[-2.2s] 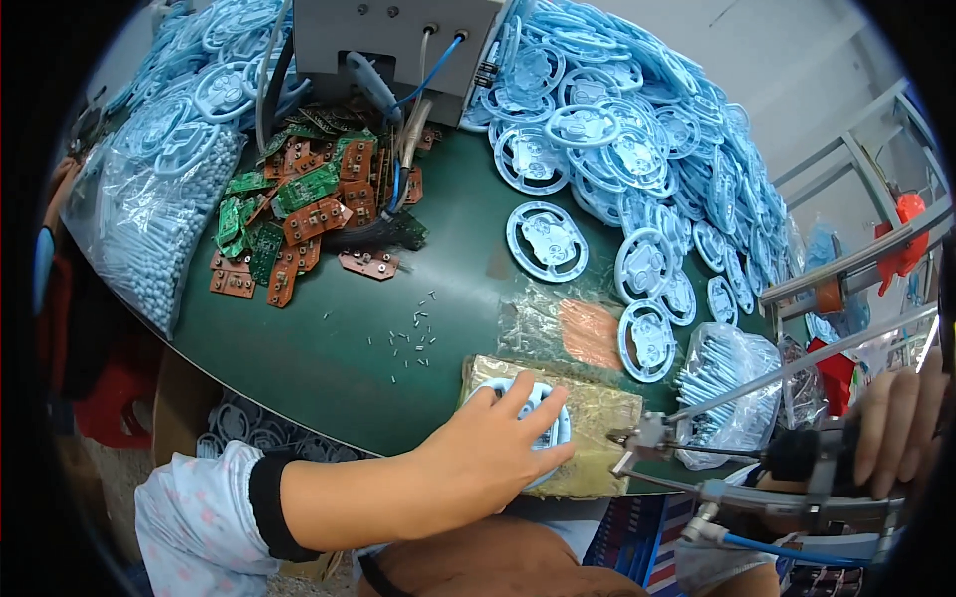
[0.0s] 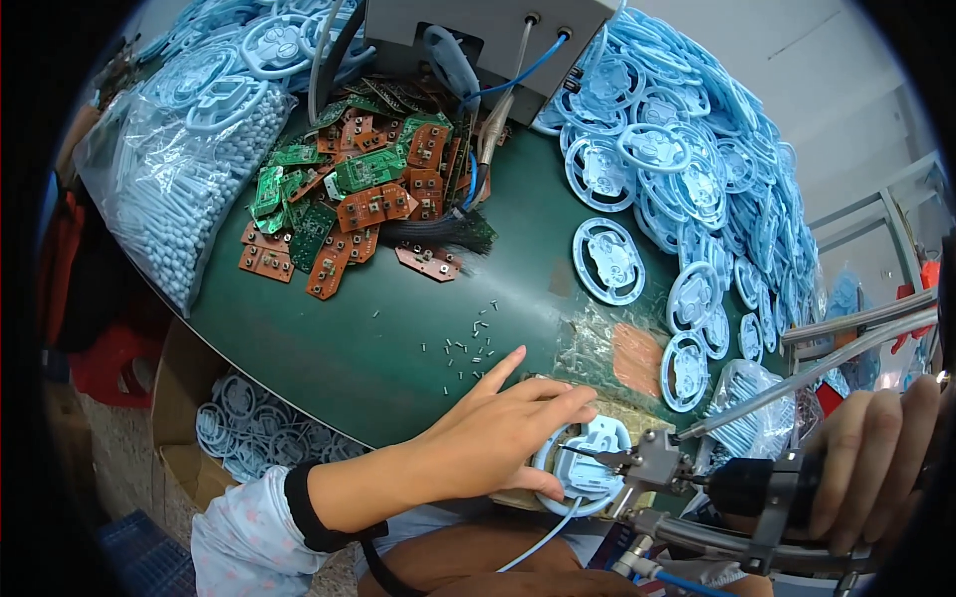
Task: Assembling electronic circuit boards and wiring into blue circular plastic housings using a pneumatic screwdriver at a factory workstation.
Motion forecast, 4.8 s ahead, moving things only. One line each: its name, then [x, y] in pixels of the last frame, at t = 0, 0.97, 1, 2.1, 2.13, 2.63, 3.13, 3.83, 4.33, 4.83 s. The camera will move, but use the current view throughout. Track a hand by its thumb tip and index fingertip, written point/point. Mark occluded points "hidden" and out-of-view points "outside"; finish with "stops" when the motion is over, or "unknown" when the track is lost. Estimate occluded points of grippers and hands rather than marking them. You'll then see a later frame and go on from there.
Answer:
black pneumatic screwdriver: [754, 488] [800, 441] [802, 439] [894, 240] stops
assembled blue wheel with antenna: [584, 466] [588, 483] [570, 506] hidden hidden hidden hidden hidden hidden hidden
brown circuit board: [266, 260] [266, 260] [266, 260] [266, 260] [266, 260] [347, 361] [549, 467] [544, 454] [529, 453] [596, 489]
blue wheel housing back half: hidden hidden hidden hidden hidden hidden [755, 295] [614, 467] [597, 456] [601, 454]
left hand: [558, 495]/[596, 396] [510, 520]/[539, 469] [486, 522]/[519, 478] [210, 276]/[213, 261] [214, 276]/[217, 256] [349, 396]/[347, 351] [534, 495]/[556, 457] [536, 471]/[549, 456] [515, 462]/[532, 453] [577, 499]/[599, 485]

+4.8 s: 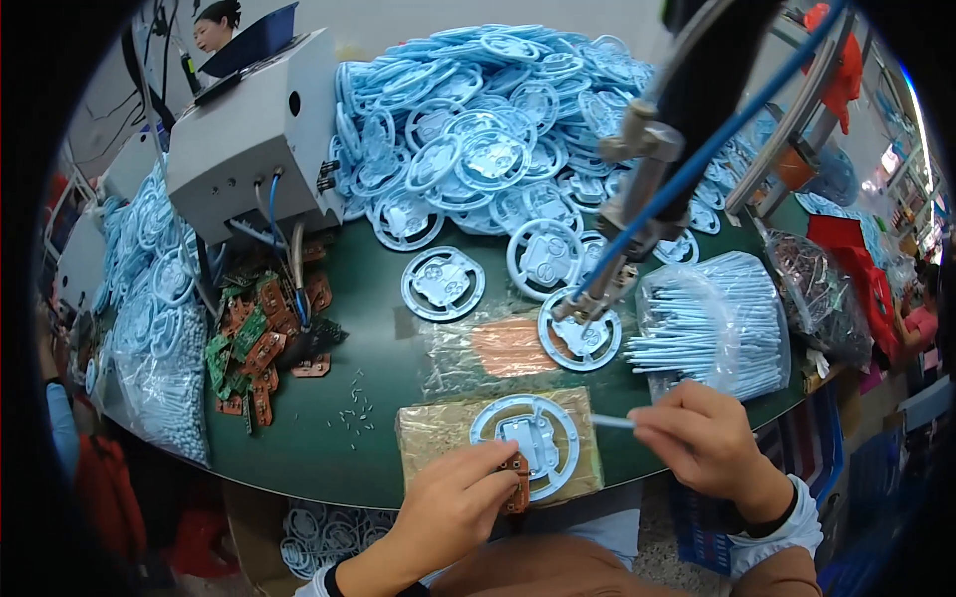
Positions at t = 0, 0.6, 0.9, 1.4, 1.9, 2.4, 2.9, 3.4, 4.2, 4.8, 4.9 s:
black pneumatic screwdriver: [687, 112] [687, 112] [687, 112] [687, 112] [687, 112] [687, 112] [687, 112] [687, 112] [635, 339] [549, 455] [548, 454]
brown circuit board: [515, 482] [502, 506] [503, 506] [515, 473] [518, 469] [519, 466] [513, 470] [514, 468] [522, 461] [506, 457] [511, 457]
blue wheel housing back half: [524, 446] [521, 471] [522, 471] [520, 471] [520, 471] [521, 465] [520, 469] [521, 471] [532, 469] [521, 467] [524, 467]
thin blue antenna stick: [635, 425] [605, 458] [610, 458] [612, 460] [612, 460] [612, 455] [608, 456] [604, 460] [591, 455] hidden hidden
left hand: [501, 496]/[509, 478] [493, 514]/[497, 503] [495, 514]/[500, 501] [505, 487]/[514, 470] [518, 503]/[518, 475] [520, 498]/[523, 460] [497, 487]/[521, 468] [518, 506]/[532, 466] [523, 504]/[543, 471] [518, 504]/[524, 476] [517, 504]/[524, 477]
right hand: [642, 444]/[641, 435] [586, 473]/[581, 463] [586, 473]/[585, 463] [584, 476]/[582, 465] [583, 475]/[582, 465] [580, 468]/[580, 458] [580, 469]/[579, 462] [580, 473]/[579, 463] [781, 101]/[709, 120] [695, 474]/[673, 87] [692, 475]/[673, 87]

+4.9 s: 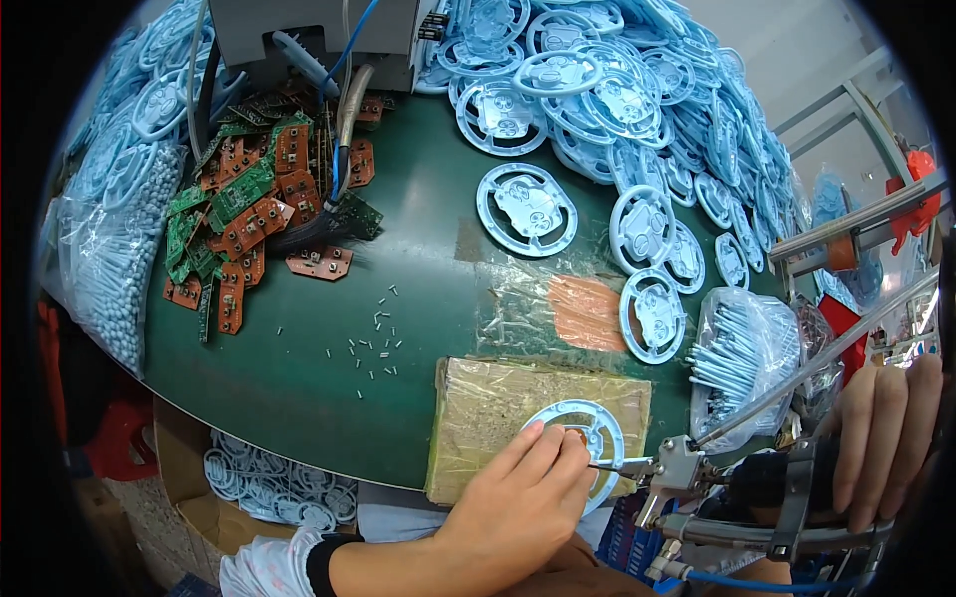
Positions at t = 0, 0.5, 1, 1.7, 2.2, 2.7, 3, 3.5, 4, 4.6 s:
black pneumatic screwdriver: [777, 482] [772, 492] [772, 480] [770, 457] [758, 455] [769, 594] [748, 581] [734, 579] [723, 577] hidden
brown circuit board: [575, 448] [580, 453] [556, 464] [569, 465] [566, 463] [557, 449] [558, 448] [554, 452] [555, 448] [556, 465]
blue wheel housing back half: [569, 457] [573, 460] [559, 462] [570, 465] [566, 462] [561, 442] [562, 442] [557, 443] [558, 441] [559, 451]
thin blue antenna stick: hidden hidden [629, 459] [635, 465] [608, 462] [646, 431] stops
left hand: [570, 504]/[586, 474] [563, 497]/[591, 467] [542, 526]/[550, 475] [544, 522]/[553, 481] [543, 528]/[554, 477] [536, 509]/[550, 451] [539, 510]/[550, 453] [539, 506]/[549, 450] [540, 508]/[550, 452] [549, 502]/[562, 456]

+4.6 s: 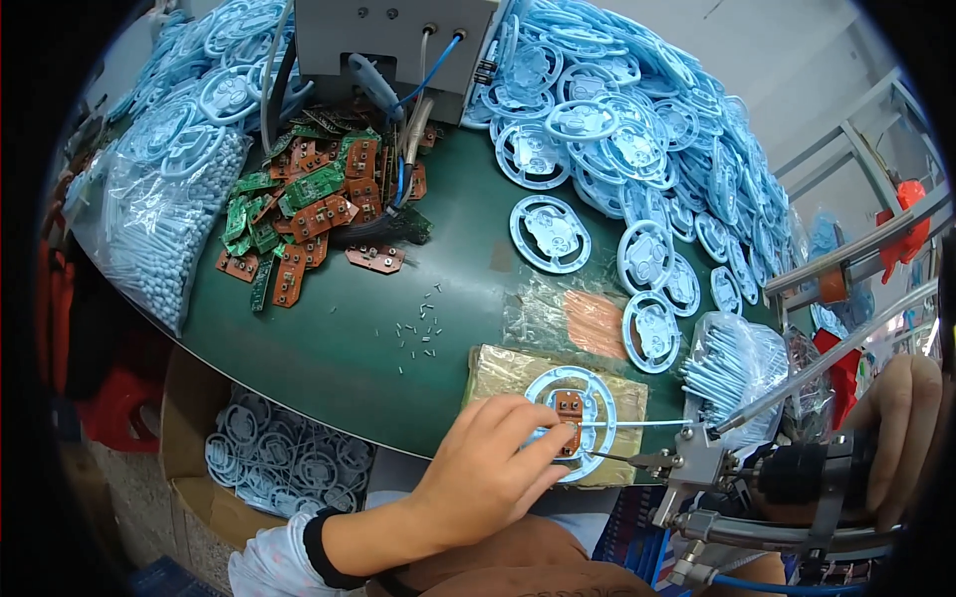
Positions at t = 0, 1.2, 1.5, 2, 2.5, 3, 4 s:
black pneumatic screwdriver: [802, 472] [714, 458] [808, 435] [879, 236] [828, 154] stops
blue wheel housing back half: [568, 422] [567, 422] [577, 432] [577, 432] [577, 432] [557, 423] [586, 460]
thin blue antenna stick: [639, 424] [638, 423] [646, 422] [646, 422] [646, 422] [651, 421] [661, 420]
blue wheel housing front cover: [550, 234] [550, 234] [550, 234] [545, 208] [665, 351] [645, 424] [614, 455]
left hand: [555, 480]/[569, 432] [535, 485]/[560, 434] [551, 461]/[567, 408] [544, 249]/[526, 246] [603, 438]/[602, 377] [526, 425]/[512, 392] [566, 477]/[556, 448]

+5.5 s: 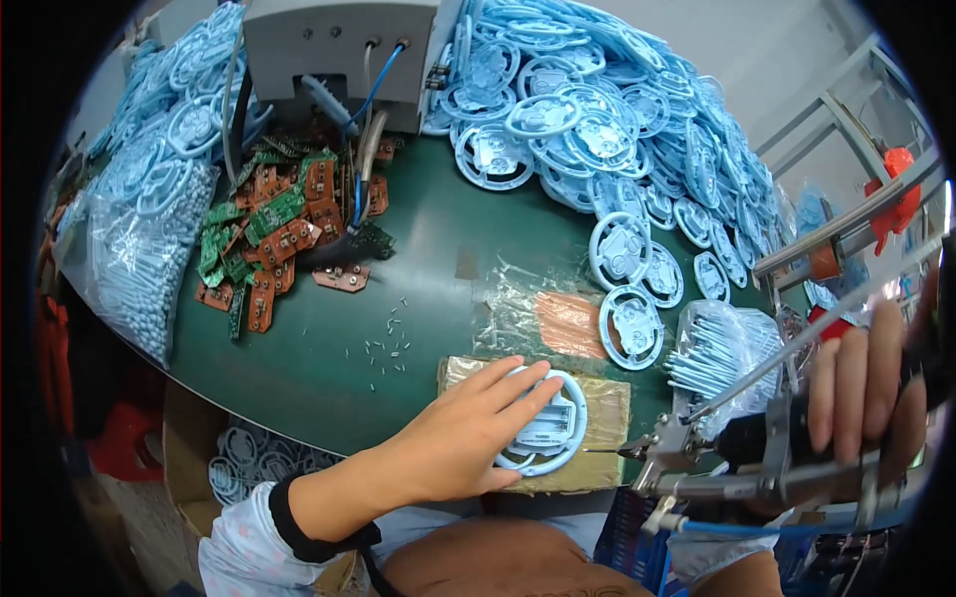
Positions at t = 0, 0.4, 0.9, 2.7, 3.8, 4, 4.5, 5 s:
black pneumatic screwdriver: [765, 437] [697, 452] [735, 539] hidden [744, 398] [679, 375] [706, 370] [538, 443]
blue wheel housing back half: [538, 421] [543, 423] [540, 420] [520, 440] [527, 444] [528, 446] [520, 447] [519, 445]
thin blue antenna stick: [523, 464] [529, 469] hidden hidden hidden hidden [505, 528] [515, 527]
blue wheel housing front cover: [538, 421] [538, 420] [534, 422] [516, 441] [522, 441] [519, 442] [506, 446] [499, 445]
left hand: [512, 472]/[559, 383] [518, 475]/[566, 384] [516, 466]/[560, 383] [494, 489]/[569, 433] [498, 485]/[554, 434] [496, 485]/[553, 435] [499, 468]/[527, 368] [498, 463]/[512, 356]
right hand: [912, 375]/[886, 383] [860, 441]/[891, 348] unknown

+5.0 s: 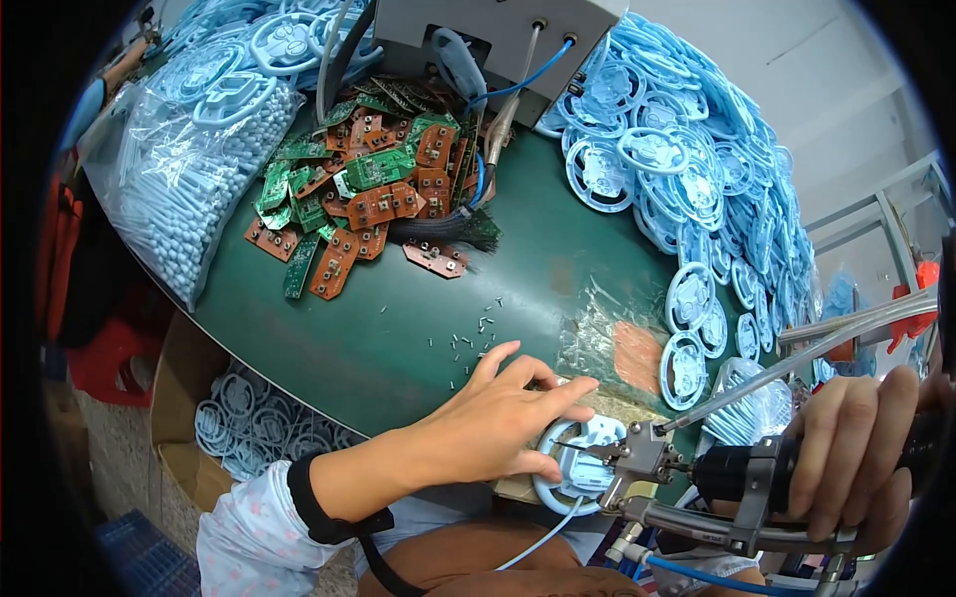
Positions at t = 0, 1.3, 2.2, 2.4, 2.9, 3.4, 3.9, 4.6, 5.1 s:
black pneumatic screwdriver: [742, 473] [842, 431] [835, 412] [833, 414] [844, 404] [846, 382] [859, 289] [815, 256] [815, 256]
bunch of small screws: [478, 336] [478, 336] [458, 342] [454, 343] [472, 356] [492, 370] stops
green and brown circuit board: [300, 266] [300, 266] [300, 266] [300, 266] [300, 266] [313, 266] [287, 262] [560, 447] [566, 455]
blue wheel housing back half: [748, 337] [748, 337] [748, 337] [748, 337] [748, 337] [748, 337] [748, 337] [758, 319] [625, 462]
left hand: [549, 477]/[590, 378] [524, 465]/[539, 432] [477, 348]/[505, 325] [451, 392]/[482, 364] [489, 363]/[459, 304] [332, 291]/[309, 260] [253, 276]/[253, 267] [520, 443]/[522, 423] [528, 462]/[541, 451]
right hand: [877, 487]/[883, 459] [889, 396]/[897, 332] [865, 378]/[877, 323] [868, 375]/[877, 323] [860, 369]/[869, 324] [869, 350]/[868, 314] [903, 321]/[882, 277] [761, 334]/[762, 338] [643, 498]/[655, 481]

